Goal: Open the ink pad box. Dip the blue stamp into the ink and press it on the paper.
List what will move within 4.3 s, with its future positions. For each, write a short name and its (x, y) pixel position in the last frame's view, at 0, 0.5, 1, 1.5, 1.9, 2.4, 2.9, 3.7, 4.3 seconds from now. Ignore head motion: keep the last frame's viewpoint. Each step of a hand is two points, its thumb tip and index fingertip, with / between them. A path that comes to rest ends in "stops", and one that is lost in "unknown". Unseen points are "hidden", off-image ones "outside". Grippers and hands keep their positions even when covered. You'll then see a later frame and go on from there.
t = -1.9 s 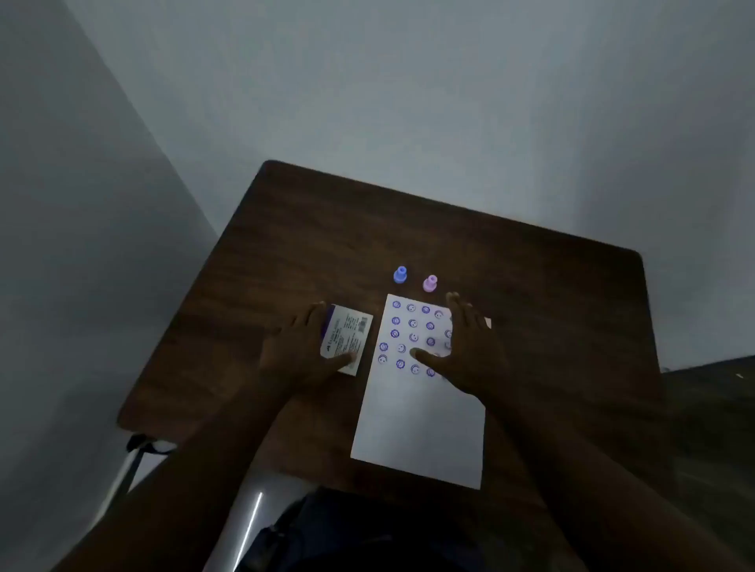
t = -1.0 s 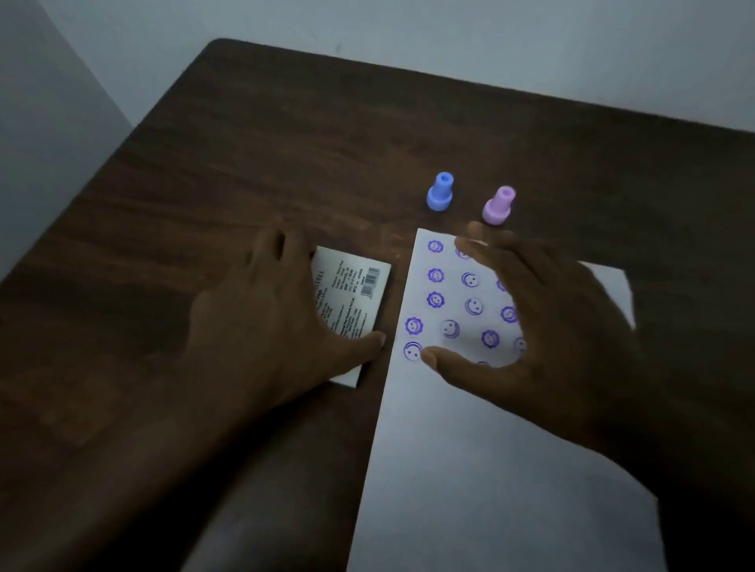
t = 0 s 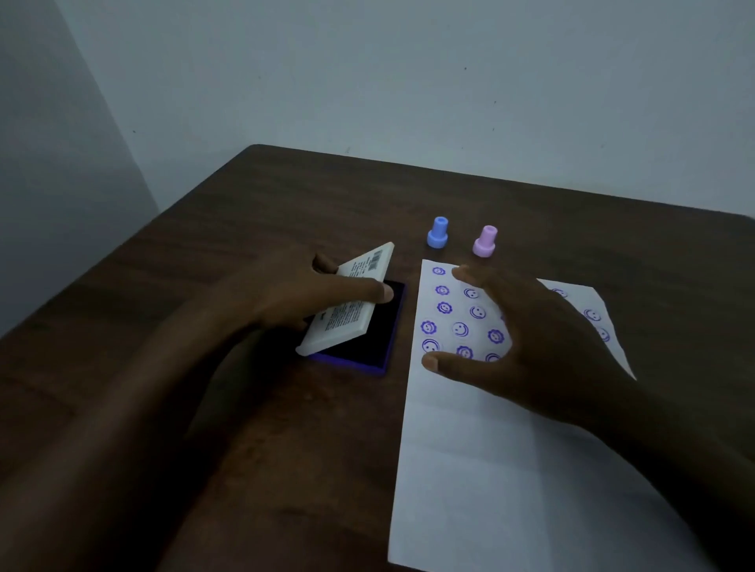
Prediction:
purple ink pad box with white lid: (353, 318) (342, 311) (328, 314) stops
blue stamp: (439, 231) (439, 231) (439, 231) (439, 231) (438, 231) (388, 229) (377, 236) (368, 303) (365, 311)
blue stamp cap: (436, 243) (436, 243) (436, 243) (436, 243) (435, 244) (379, 231) (355, 238) (313, 206) (320, 207)
left hand: (392, 298)/(350, 284) (343, 261)/(325, 259) (284, 273)/(277, 269) (293, 258)/(285, 246) (314, 245)/(309, 241) (336, 241)/(346, 222) (339, 250)/(351, 236) (300, 209)/(311, 188) (307, 212)/(318, 191)
right hand: (429, 361)/(451, 269) (430, 362)/(453, 272) (428, 368)/(450, 273) (439, 275)/(468, 234) (427, 228)/(438, 215) (394, 215)/(387, 221) (384, 248)/(371, 223) (363, 305)/(355, 279) (354, 311)/(353, 292)

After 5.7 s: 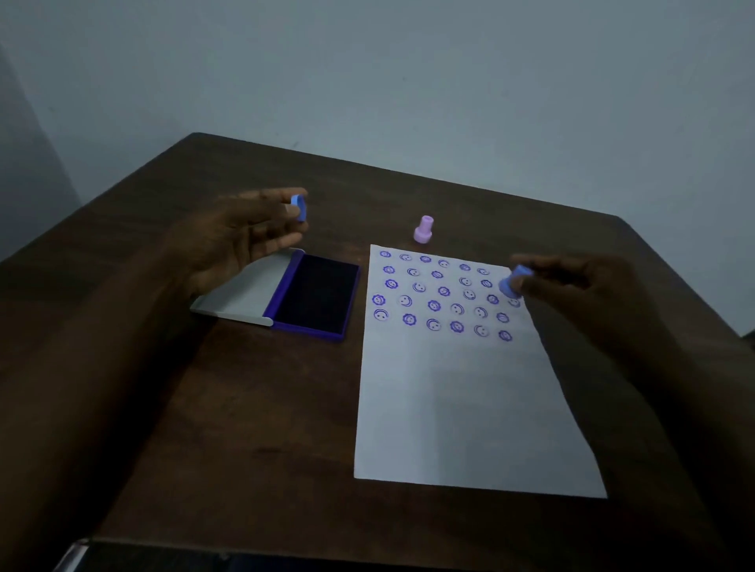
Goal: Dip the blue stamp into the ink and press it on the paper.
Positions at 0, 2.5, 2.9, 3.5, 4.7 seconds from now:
blue stamp: (516, 282) (529, 331) (529, 330) (529, 331) (519, 280)
blue stamp cap: (298, 209) hidden hidden (372, 257) (362, 255)
right hand: (513, 282)/(512, 258) (522, 334)/(519, 317) (521, 335)/(520, 316) (520, 332)/(518, 314) (520, 282)/(519, 264)

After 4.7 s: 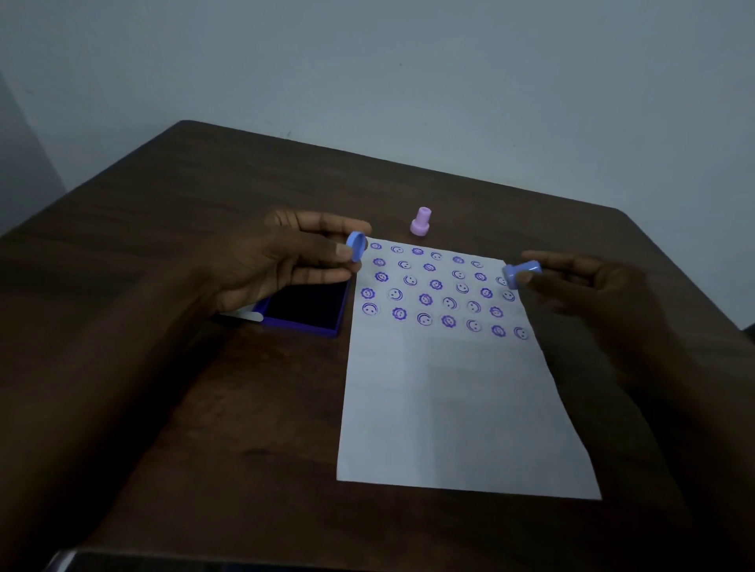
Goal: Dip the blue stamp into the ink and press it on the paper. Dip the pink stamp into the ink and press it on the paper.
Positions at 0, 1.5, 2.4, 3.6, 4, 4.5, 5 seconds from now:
blue stamp: (520, 274) (386, 226) (369, 218) (360, 217) stops
pink stamp: (421, 221) hidden hidden (343, 204) (345, 212) (312, 277) (312, 279)
blue stamp cap: (356, 246) (369, 228) (367, 230) hidden hidden hidden hidden
pink stamp cap: (419, 231) hidden hidden (329, 203) (291, 178) (268, 166) (274, 170)
left hand: (351, 260)/(371, 231) (367, 243)/(371, 212) (295, 192)/(302, 182) (329, 222)/(333, 195) (295, 189)/(305, 173) (273, 169)/(283, 158) (278, 170)/(289, 160)
right hand: (522, 276)/(521, 257) (388, 239)/(389, 216) (365, 219)/(367, 204) (352, 202)/(344, 206) (344, 218)/(341, 203) (302, 281)/(306, 277) (305, 279)/(309, 280)

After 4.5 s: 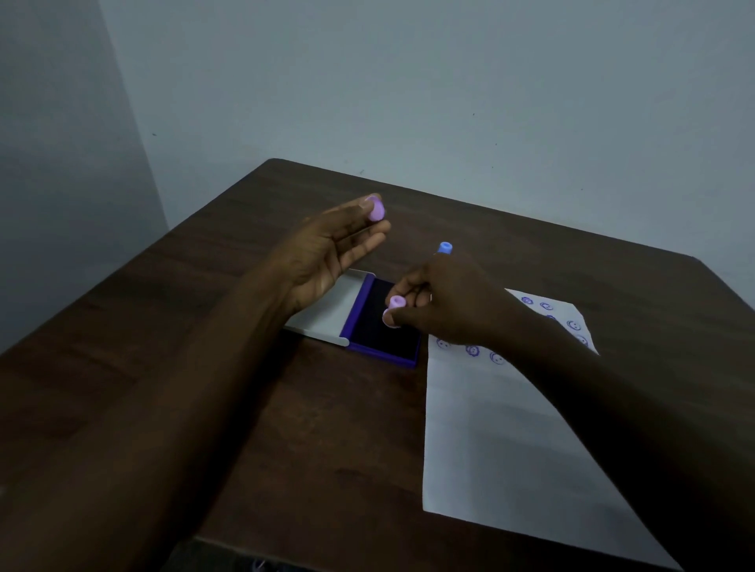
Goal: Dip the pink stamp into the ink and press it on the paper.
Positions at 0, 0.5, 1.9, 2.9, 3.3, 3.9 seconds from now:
pink stamp: (395, 308) (394, 309) (463, 339) (452, 354) stops
pink stamp cap: (376, 209) (381, 211) (392, 221) stops
left hand: (373, 210)/(381, 200) (377, 211)/(385, 202) (389, 219)/(398, 208) stops
right hand: (387, 311)/(388, 307) (388, 309)/(390, 310) (459, 343)/(458, 318) (446, 357)/(445, 328) (448, 360)/(446, 328) (464, 387)/(460, 341)

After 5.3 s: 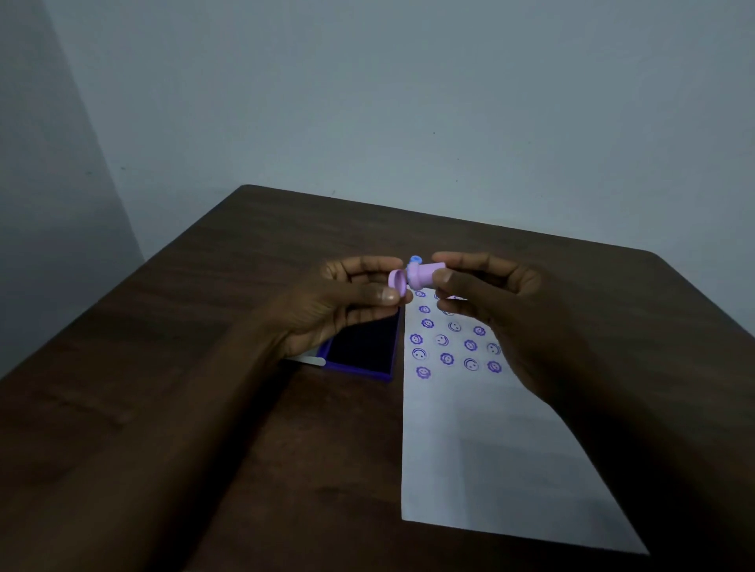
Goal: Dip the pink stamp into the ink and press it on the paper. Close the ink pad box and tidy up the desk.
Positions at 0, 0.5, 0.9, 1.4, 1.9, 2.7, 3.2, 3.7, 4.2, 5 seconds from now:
purple ink pad box with white lid: (349, 349) (349, 349) (349, 349) (349, 349) (349, 349) (349, 349) (349, 349) (349, 349) (337, 324) (364, 325)
pink stamp: (425, 275) (418, 282) (415, 292) (418, 280) (450, 241) (439, 271) stops
pink stamp cap: (398, 283) (399, 283) (397, 291) (402, 280) (445, 251) (436, 280) stops
left hand: (388, 299)/(407, 269) (390, 302)/(406, 270) (388, 308)/(404, 283) (399, 300)/(410, 265) (353, 243)/(364, 242) (295, 212)/(350, 236) (319, 232)/(325, 239) (290, 246)/(284, 270) (280, 207)/(297, 241) (400, 325)/(365, 240)
right hand: (444, 278)/(436, 259) (432, 288)/(429, 266) (424, 299)/(424, 278) (431, 282)/(425, 271) (450, 237)/(451, 225) (436, 276)/(436, 268) (398, 328)/(414, 257) (377, 382)/(394, 283) (379, 378)/(390, 283) (377, 378)/(429, 251)

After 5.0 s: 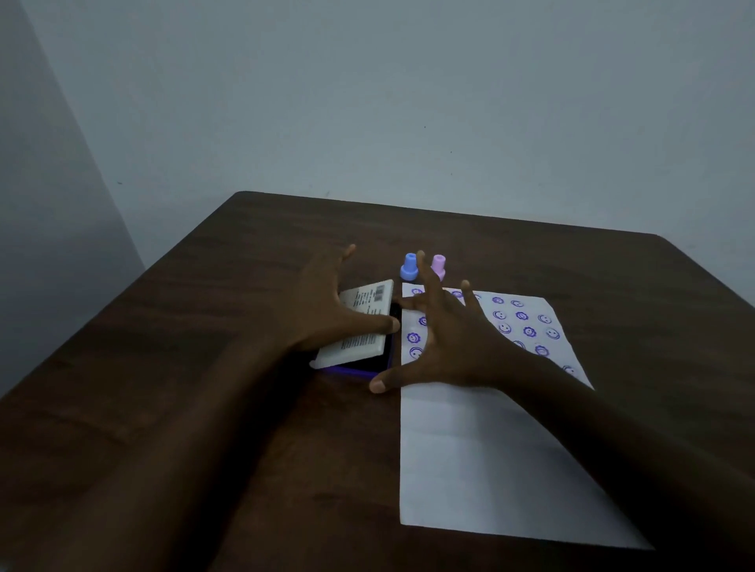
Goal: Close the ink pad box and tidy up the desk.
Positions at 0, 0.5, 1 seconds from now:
purple ink pad box with white lid: (356, 327) (366, 332) (374, 337)
left hand: (395, 324)/(357, 240) (404, 351)/(368, 262) (411, 326)/(387, 290)
right hand: (373, 379)/(421, 247) (414, 370)/(443, 253) (478, 328)/(497, 286)

